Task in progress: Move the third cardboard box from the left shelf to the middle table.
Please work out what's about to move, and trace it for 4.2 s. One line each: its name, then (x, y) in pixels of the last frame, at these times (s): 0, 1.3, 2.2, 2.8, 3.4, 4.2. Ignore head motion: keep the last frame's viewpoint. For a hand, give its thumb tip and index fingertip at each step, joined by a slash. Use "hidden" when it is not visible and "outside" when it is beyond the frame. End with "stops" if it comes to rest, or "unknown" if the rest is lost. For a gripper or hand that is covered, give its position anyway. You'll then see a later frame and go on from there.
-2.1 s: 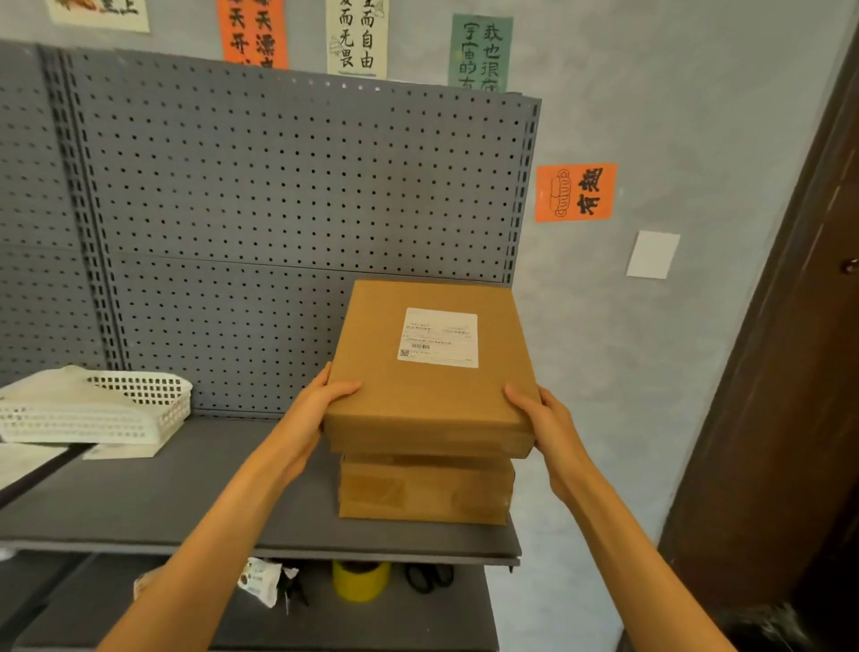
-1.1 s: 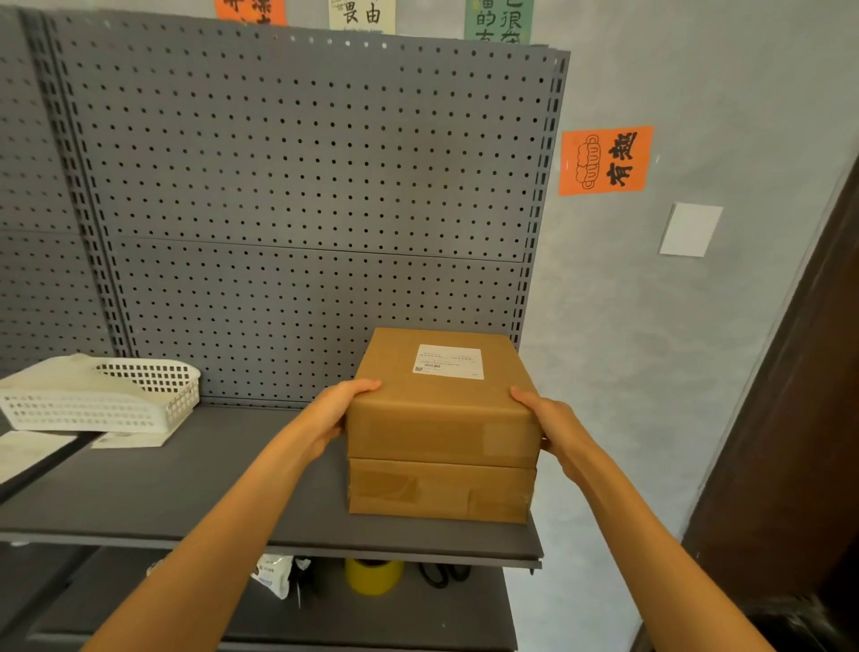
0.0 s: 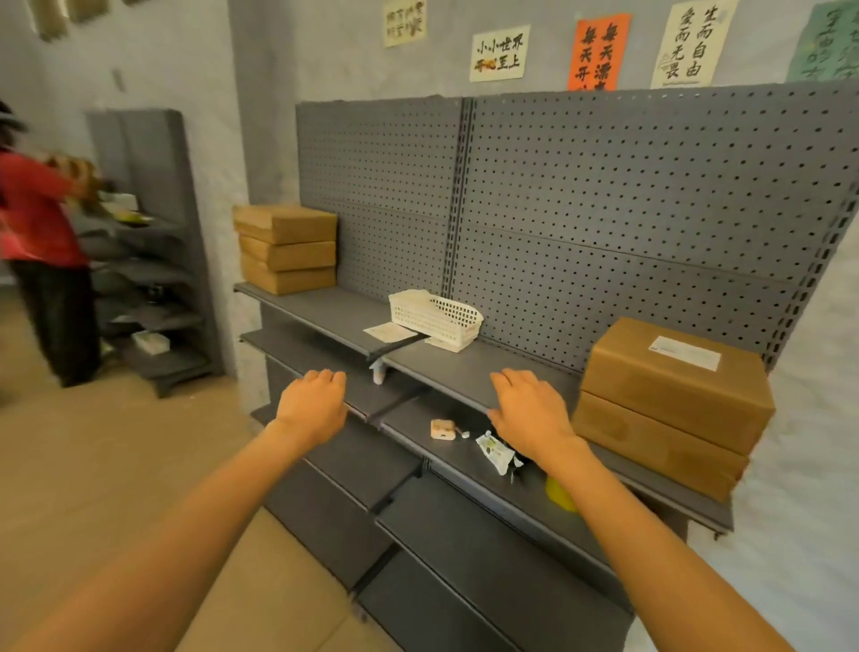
left hand: (346, 400)/(338, 375) (82, 295)/(78, 280) (134, 242)/(138, 231) (194, 208)/(200, 197) (243, 192)/(246, 195) (256, 203)/(263, 215)
right hand: (489, 403)/(493, 374) (200, 294)/(208, 276) (205, 244)/(210, 233) (245, 206)/(256, 199) (276, 199)/(297, 206) (282, 210)/(295, 222)

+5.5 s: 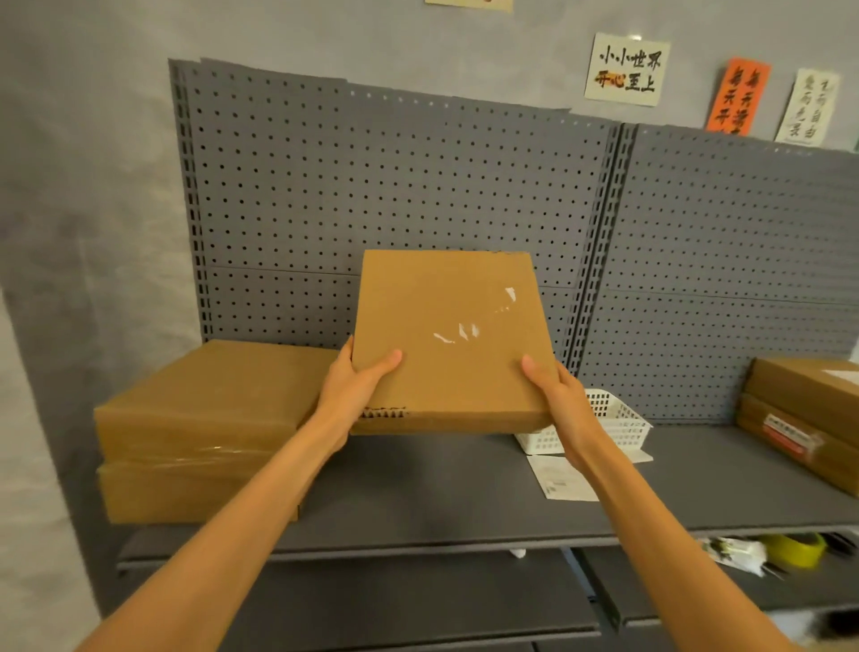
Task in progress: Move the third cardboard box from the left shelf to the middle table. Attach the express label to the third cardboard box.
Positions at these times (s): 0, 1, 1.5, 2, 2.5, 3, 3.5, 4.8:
cardboard box with torn corner and scuffs: (451, 341) (428, 454) stops
white express label: (565, 477) (565, 477) (565, 477) (565, 477) (559, 476) (563, 477) (559, 445) (539, 385)
left hand: (401, 350)/(374, 337) (392, 436)/(369, 446) (428, 421)/(415, 389) (478, 417)/(480, 404) (479, 416)/(475, 414) (483, 402)/(478, 405) (485, 402)/(483, 403) (506, 402)/(510, 404)
right hand: (522, 357)/(522, 353) (482, 440)/(485, 453) (478, 439)/(483, 455) (484, 442)/(482, 456) (573, 465)/(583, 475) (586, 476)/(595, 475) (583, 438)/(581, 443) (561, 391)/(563, 393)

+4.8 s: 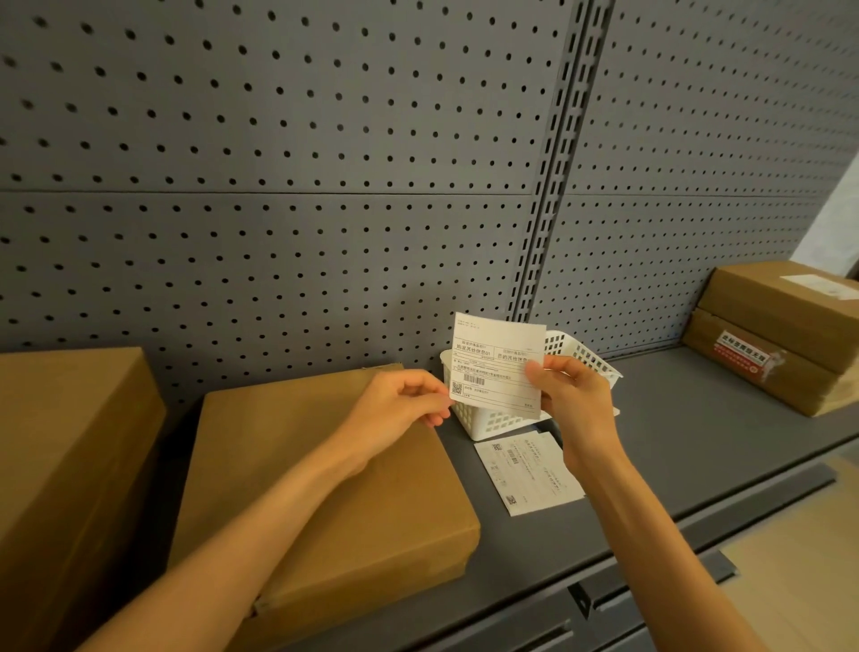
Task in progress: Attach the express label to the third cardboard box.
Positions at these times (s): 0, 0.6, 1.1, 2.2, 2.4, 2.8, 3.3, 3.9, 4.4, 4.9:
white express label: (497, 366) (469, 399) (464, 409) (563, 375) (578, 379) (608, 372) (663, 375) (627, 360) (447, 343) (367, 354)
translucent label backing paper: hidden hidden hidden (457, 381) (454, 382) (484, 369) (553, 353) (541, 361) stops
left hand: (446, 399)/(453, 402) (445, 398)/(453, 401) (449, 400)/(455, 403) (395, 380)/(402, 384) (395, 368)/(401, 373) (469, 330)/(474, 338) (551, 326)/(554, 332) (532, 340)/(520, 351) (428, 306)/(437, 327) (334, 357)/(349, 362)
right hand: (527, 365)/(530, 369) (471, 380)/(470, 371) (458, 389)/(450, 393) (627, 363)/(614, 363) (641, 364)/(629, 363) (650, 365)/(637, 369) (686, 367)/(676, 372) (646, 345)/(633, 353) (450, 335)/(443, 347) (359, 392)/(354, 377)

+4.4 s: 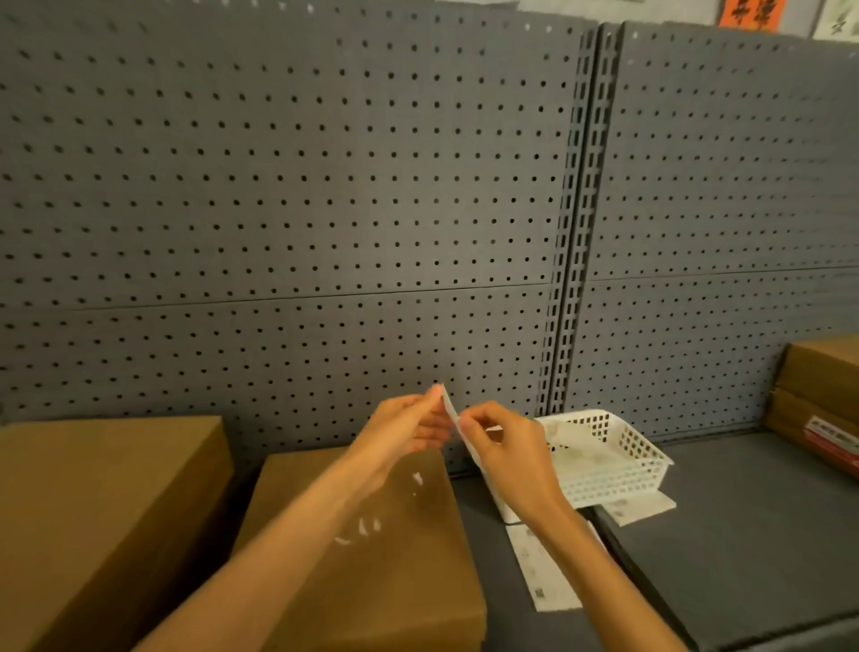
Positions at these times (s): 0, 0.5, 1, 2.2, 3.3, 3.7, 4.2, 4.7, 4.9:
white express label: (459, 423) (372, 436) (339, 459) (328, 507) (328, 512) (330, 512) stops
left hand: (443, 388)/(455, 407) (362, 431)/(376, 437) (317, 448)/(336, 453) (320, 534)/(315, 511) (318, 514)/(298, 489) (322, 484)/(305, 475) (322, 468)/(317, 456) (332, 509)/(336, 472) (331, 511)/(336, 472)
right hand: (461, 416)/(454, 427) (377, 465)/(374, 451) (381, 466)/(389, 480) (369, 502)/(394, 527) (373, 500)/(387, 525) (374, 500)/(388, 528) stops

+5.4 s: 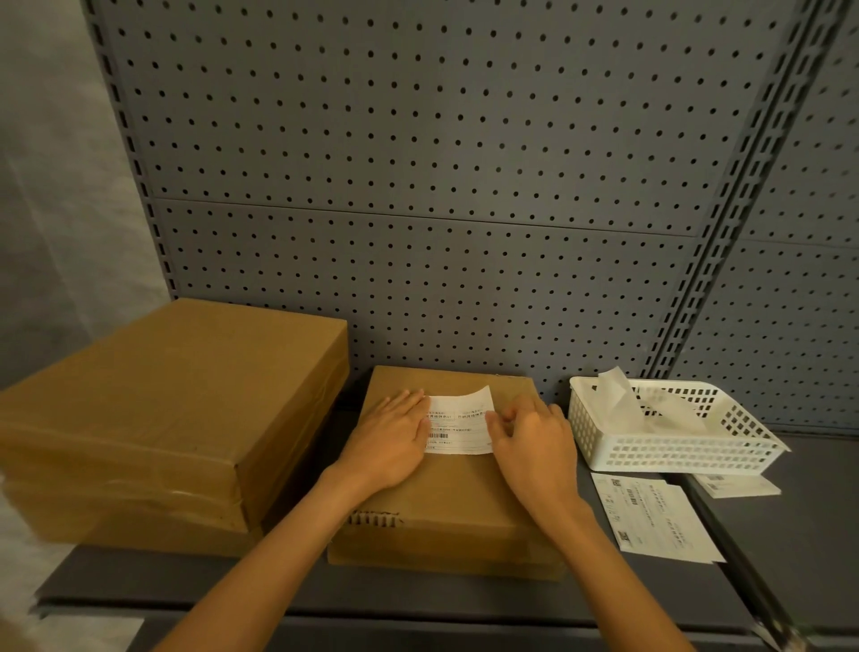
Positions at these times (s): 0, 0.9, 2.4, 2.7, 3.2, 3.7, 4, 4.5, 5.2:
white express label: (456, 422) (442, 436) stops
left hand: (431, 413)/(430, 385) (411, 408)/(412, 380) (426, 438)/(423, 396) (424, 440)/(422, 402) (429, 439)/(426, 402) (472, 424)/(471, 388) (430, 417)/(433, 384) (429, 417)/(434, 385) (425, 463)/(432, 419)
right hand: (492, 410)/(508, 425) (440, 417)/(444, 387) (436, 422)/(438, 389) (457, 429)/(455, 399) (491, 427)/(507, 397) (497, 428)/(510, 398) (495, 427)/(509, 398) (450, 422)/(450, 390) (483, 426)/(488, 395)

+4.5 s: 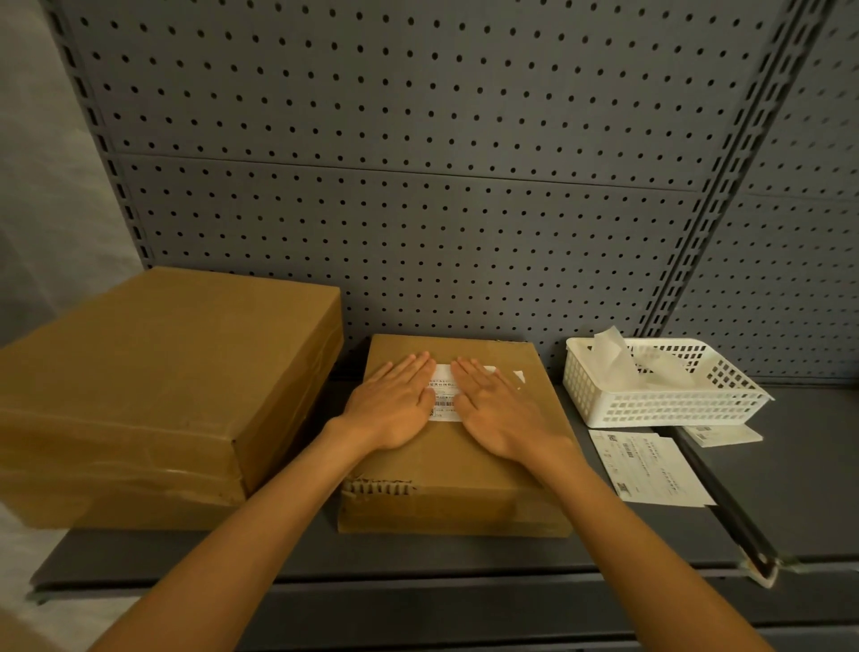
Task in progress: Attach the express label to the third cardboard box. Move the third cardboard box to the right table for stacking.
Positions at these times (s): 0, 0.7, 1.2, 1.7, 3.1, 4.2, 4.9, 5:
cardboard box with torn corner and scuffs: (454, 436) (454, 436) (454, 436) (454, 436) (454, 436) (466, 433) outside outside
white express label: (448, 393) (448, 393) (448, 393) (448, 393) (448, 393) (483, 400) hidden hidden
left hand: (432, 382)/(434, 351) (433, 428)/(436, 384) (431, 426)/(433, 384) (430, 427)/(434, 386) (435, 392)/(432, 358) (386, 424)/(395, 419) outside/(755, 443) outside
right hand: (453, 386)/(451, 354) (486, 389)/(489, 359) (504, 434)/(494, 397) (494, 442)/(476, 403) (501, 390)/(502, 359) (560, 444)/(545, 450) outside outside

